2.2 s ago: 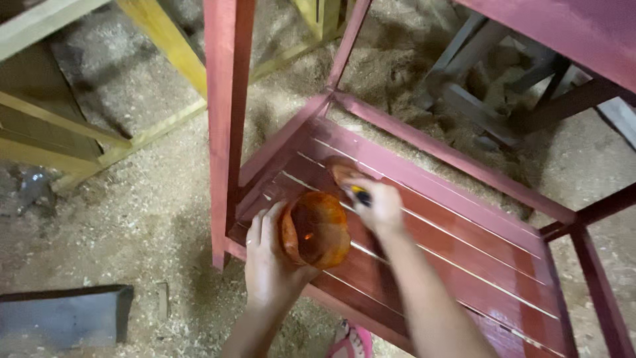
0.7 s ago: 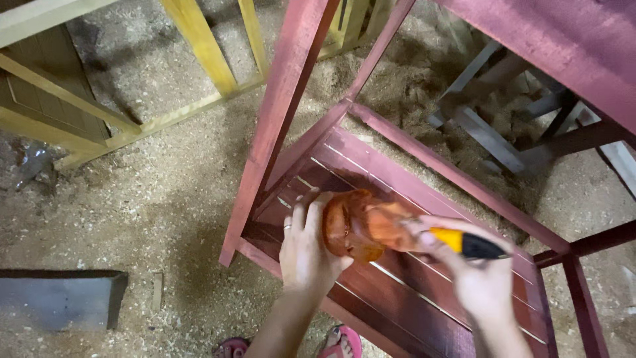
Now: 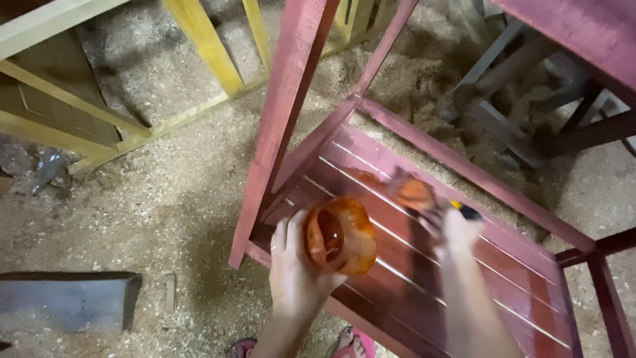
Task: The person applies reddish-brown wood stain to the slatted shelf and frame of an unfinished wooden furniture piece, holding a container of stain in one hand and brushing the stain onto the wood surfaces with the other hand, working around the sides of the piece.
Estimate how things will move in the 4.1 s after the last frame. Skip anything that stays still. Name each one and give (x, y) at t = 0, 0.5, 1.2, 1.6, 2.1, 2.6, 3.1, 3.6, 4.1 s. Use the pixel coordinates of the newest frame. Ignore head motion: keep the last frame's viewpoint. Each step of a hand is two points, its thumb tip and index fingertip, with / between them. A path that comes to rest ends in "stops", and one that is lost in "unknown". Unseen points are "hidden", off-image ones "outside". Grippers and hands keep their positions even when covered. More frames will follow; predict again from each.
orange-stained plastic cup: (340, 236) (345, 237) (335, 235) (345, 233) (337, 234) (327, 233) (328, 228) stops
paintbrush with yellow and black handle: (435, 202) (381, 171) (403, 177) (426, 189) (411, 178) (364, 175) (395, 157) (366, 162) (372, 165)
left hand: (344, 271)/(307, 210) (352, 274)/(311, 212) (345, 269)/(303, 211) (358, 266)/(312, 210) (346, 272)/(302, 212) (346, 260)/(293, 207) (350, 252)/(294, 203) stops
right hand: (443, 201)/(442, 200) (388, 179)/(389, 170) (402, 181)/(405, 173) (424, 189)/(426, 182) (404, 180)/(407, 173) (363, 179)/(360, 167) (388, 164)/(388, 159) (367, 155)/(369, 154) (371, 161)/(372, 160)

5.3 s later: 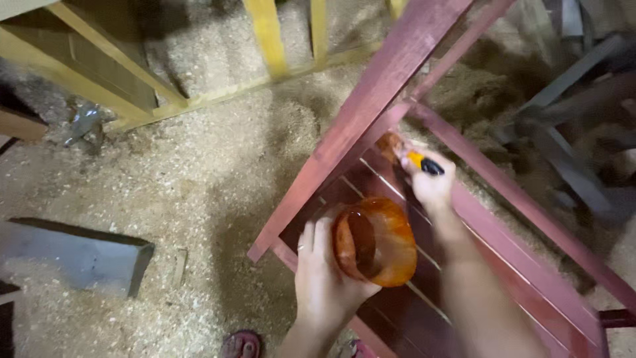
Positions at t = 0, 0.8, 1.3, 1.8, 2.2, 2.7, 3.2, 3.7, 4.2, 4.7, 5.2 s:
orange-stained plastic cup: (374, 243) (380, 235) (395, 247) (435, 283) (483, 328) (492, 352) outside outside hidden hidden hidden
paintbrush with yellow and black handle: (408, 154) (456, 196) (398, 174) (527, 309) outside outside outside outside hidden hidden hidden
left hand: (389, 268)/(342, 209) (399, 267)/(349, 200) (403, 280)/(359, 211) (423, 317)/(417, 240) outside/(468, 281) outside/(480, 297) outside/(560, 355) outside unknown
right hand: (408, 162)/(411, 153) (450, 198)/(452, 186) (399, 179)/(397, 169) (533, 337)/(537, 312) outside outside outside outside unknown

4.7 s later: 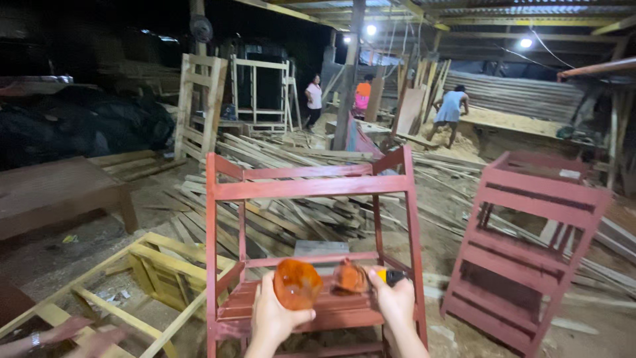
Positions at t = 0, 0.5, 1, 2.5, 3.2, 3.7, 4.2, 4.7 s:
orange-stained plastic cup: (297, 284) (300, 280) (287, 299) (304, 347) outside outside outside outside
paintbrush with yellow and black handle: (368, 277) (374, 263) (344, 273) (338, 327) outside outside outside outside
left hand: (312, 314)/(279, 272) (315, 313)/(280, 266) (307, 332)/(274, 282) outside/(289, 327) outside outside outside outside
right hand: (372, 272)/(371, 272) (379, 258)/(376, 257) (350, 267)/(347, 264) (342, 319)/(339, 322) outside (330, 355)/outside (326, 357)/(336, 357) outside

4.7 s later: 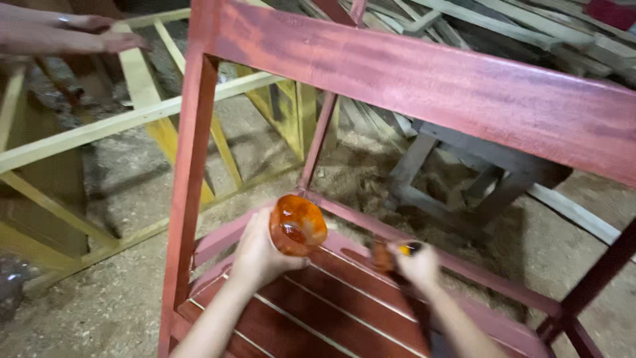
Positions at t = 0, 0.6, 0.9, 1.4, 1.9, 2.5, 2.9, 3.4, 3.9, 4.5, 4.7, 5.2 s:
orange-stained plastic cup: (297, 226) (294, 224) (290, 226) (283, 228) (281, 231) (283, 230) (269, 240) (266, 236) (263, 238) (265, 239) (273, 237) (269, 235)
paintbrush with yellow and black handle: (396, 253) (395, 260) (361, 248) (400, 275) (406, 274) (339, 237) (352, 227) (360, 232) (346, 229) (350, 230) (315, 216) (307, 218)
left hand: (305, 259)/(285, 209) (304, 259)/(282, 211) (300, 258)/(278, 213) (294, 260)/(272, 213) (295, 263)/(271, 218) (296, 264)/(269, 221) (285, 275)/(257, 225) (284, 271)/(258, 221) (283, 273)/(259, 220) (285, 270)/(258, 222) (291, 270)/(262, 223) (290, 265)/(261, 222)
right hand: (389, 245)/(397, 247) (389, 263)/(388, 258) (362, 254)/(362, 248) (394, 282)/(392, 272) (398, 280)/(394, 272) (336, 245)/(332, 238) (348, 222)/(347, 217) (354, 226)/(353, 224) (341, 222)/(342, 223) (344, 224)/(345, 226) (313, 213)/(315, 211) (307, 222)/(307, 214)

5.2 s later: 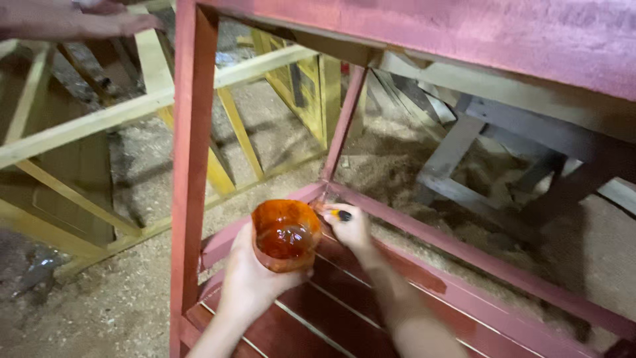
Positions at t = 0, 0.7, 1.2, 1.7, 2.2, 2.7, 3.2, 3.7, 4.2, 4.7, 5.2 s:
orange-stained plastic cup: (286, 235) (299, 232) (300, 235) (322, 235) (359, 259) (375, 261) (354, 253) (382, 268) (443, 298) (513, 328) (471, 296)
paintbrush with yellow and black handle: (331, 212) (343, 225) (413, 259) (382, 248) (529, 330) (461, 291) (499, 307) (525, 311) (634, 336) (568, 345) outside
left hand: (310, 270)/(278, 219) (321, 273)/(295, 216) (320, 275)/(290, 215) (340, 275)/(321, 218) (372, 305)/(356, 237) (388, 309)/(370, 243) (370, 300)/(355, 236) (390, 318)/(378, 250) (444, 346)/(431, 267) outside/(503, 285) (465, 339)/(453, 263)
right hand: (330, 216)/(331, 208) (340, 230)/(338, 226) (406, 265)/(403, 257) (388, 259)/(380, 252) (518, 331)/(520, 330) (458, 290)/(458, 282) (488, 307)/(491, 301) (527, 312)/(519, 304) (626, 335)/(622, 324) (548, 344)/(543, 323) outside

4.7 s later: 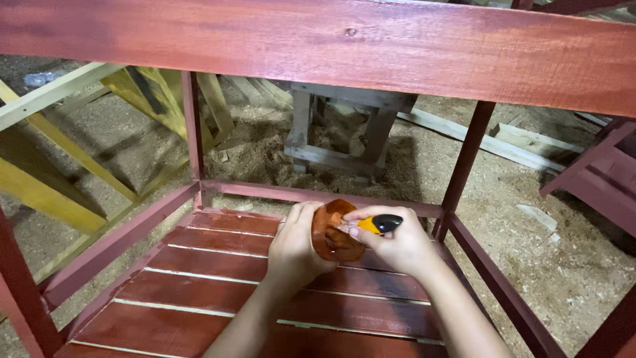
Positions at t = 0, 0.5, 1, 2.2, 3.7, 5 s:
orange-stained plastic cup: (336, 232) (315, 223) (318, 220) (300, 224) (251, 222) (196, 222)
paintbrush with yellow and black handle: (363, 227) (425, 211) (422, 235) (389, 255) (334, 225) (342, 237)
left hand: (336, 259)/(322, 206) (318, 254)/(297, 205) (322, 255)/(300, 203) (305, 258)/(283, 203) (265, 253)/(233, 207) (215, 255)/(173, 208)
right hand: (352, 232)/(349, 220) (421, 209)/(419, 202) (419, 240)/(416, 229) (398, 260)/(399, 254) (335, 231)/(331, 229) (343, 239)/(346, 236)

